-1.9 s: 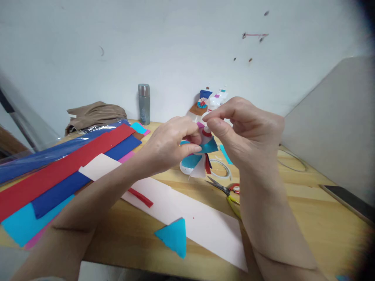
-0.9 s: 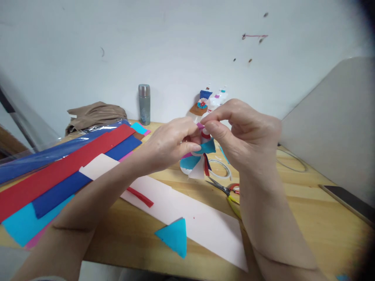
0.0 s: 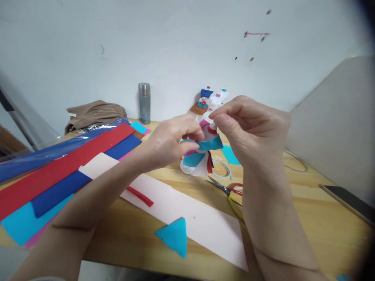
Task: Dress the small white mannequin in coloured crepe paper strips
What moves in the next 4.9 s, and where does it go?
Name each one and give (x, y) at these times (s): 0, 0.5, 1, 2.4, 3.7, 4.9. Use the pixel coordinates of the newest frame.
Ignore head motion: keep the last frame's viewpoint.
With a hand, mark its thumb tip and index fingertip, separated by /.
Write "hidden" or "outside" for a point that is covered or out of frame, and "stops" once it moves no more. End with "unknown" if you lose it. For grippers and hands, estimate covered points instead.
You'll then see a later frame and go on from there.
small white mannequin in crepe paper dress: (203, 151) (202, 150) (202, 151) (201, 152) (213, 148) (204, 142)
left hand: (193, 143)/(199, 144) (193, 142)/(193, 148) (193, 142)/(195, 145) (186, 133)/(183, 147) (201, 128)/(201, 131) (211, 115)/(207, 117)
right hand: (214, 114)/(211, 126) (211, 116)/(210, 128) (209, 118)/(208, 130) (203, 120)/(205, 134) (219, 102)/(226, 113) (218, 134)/(219, 139)

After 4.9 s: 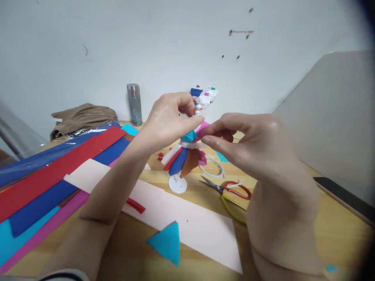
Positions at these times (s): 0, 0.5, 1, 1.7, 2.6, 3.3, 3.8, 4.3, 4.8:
right hand: (202, 137)/(203, 143) (200, 136)/(201, 145) (202, 136)/(202, 143) (204, 131)/(199, 126) (202, 130)/(199, 128) (205, 126)/(202, 122) (201, 126)/(204, 130) (202, 126)/(203, 129) (200, 130)/(207, 132)

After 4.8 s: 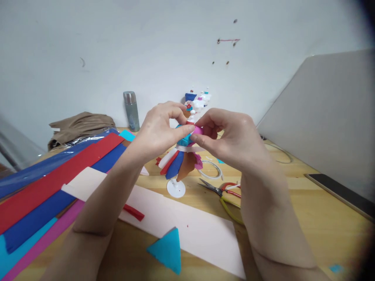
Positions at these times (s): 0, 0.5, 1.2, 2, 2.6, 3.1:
small white mannequin in crepe paper dress: (185, 149) (184, 148) (184, 150) (183, 149) (189, 148) (192, 148)
left hand: (190, 127)/(187, 131) (186, 119)/(187, 123) (178, 109)/(179, 114) (159, 95)/(160, 102) (177, 114)/(179, 118) (180, 117)/(182, 124)
right hand: (193, 134)/(200, 136) (193, 134)/(199, 135) (202, 123)/(202, 126) (190, 112)/(194, 117) (190, 112)/(193, 114) (194, 110)/(197, 116)

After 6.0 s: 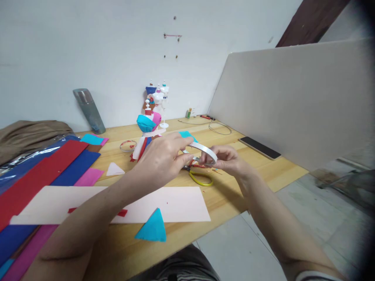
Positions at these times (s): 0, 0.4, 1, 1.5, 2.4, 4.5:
white tape roll: (202, 152) (203, 158) (202, 160) (202, 157) (198, 158) (176, 159)
left hand: (187, 152)/(192, 151) (187, 148)/(186, 153) (185, 151)/(185, 159) (191, 155)/(184, 159) (183, 160)/(185, 168) unknown
right hand: (211, 165)/(208, 164) (211, 168)/(209, 170) (215, 167)/(212, 169) (219, 161)/(212, 162) (214, 159)/(205, 166) (169, 106)/(166, 106)

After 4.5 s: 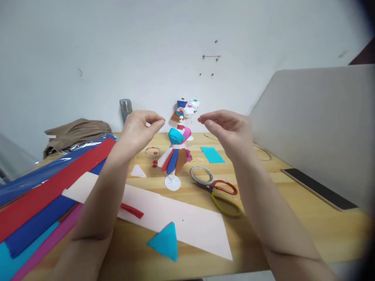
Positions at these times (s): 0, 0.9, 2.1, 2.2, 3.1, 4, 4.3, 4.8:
small white mannequin in crepe paper dress: (177, 148) (173, 147) (173, 155) stops
right hand: (203, 122)/(200, 121) (174, 117)/(175, 119) (188, 141)/(184, 144) (187, 142)/(182, 146) (181, 140)/(180, 149) (174, 153)/(168, 130) (171, 154)/(167, 134) (173, 147)/(164, 135)

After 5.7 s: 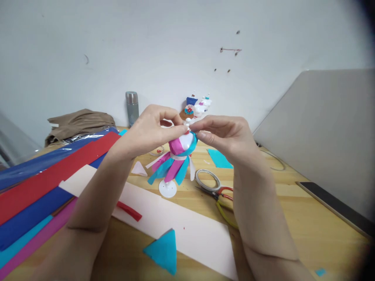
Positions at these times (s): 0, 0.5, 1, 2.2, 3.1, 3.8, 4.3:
right hand: (195, 134)/(191, 134) (189, 143)/(186, 148) (188, 140)/(188, 150) (190, 140)/(192, 139) (180, 147)/(190, 140) (191, 143)/(186, 136) (192, 143)/(184, 143)

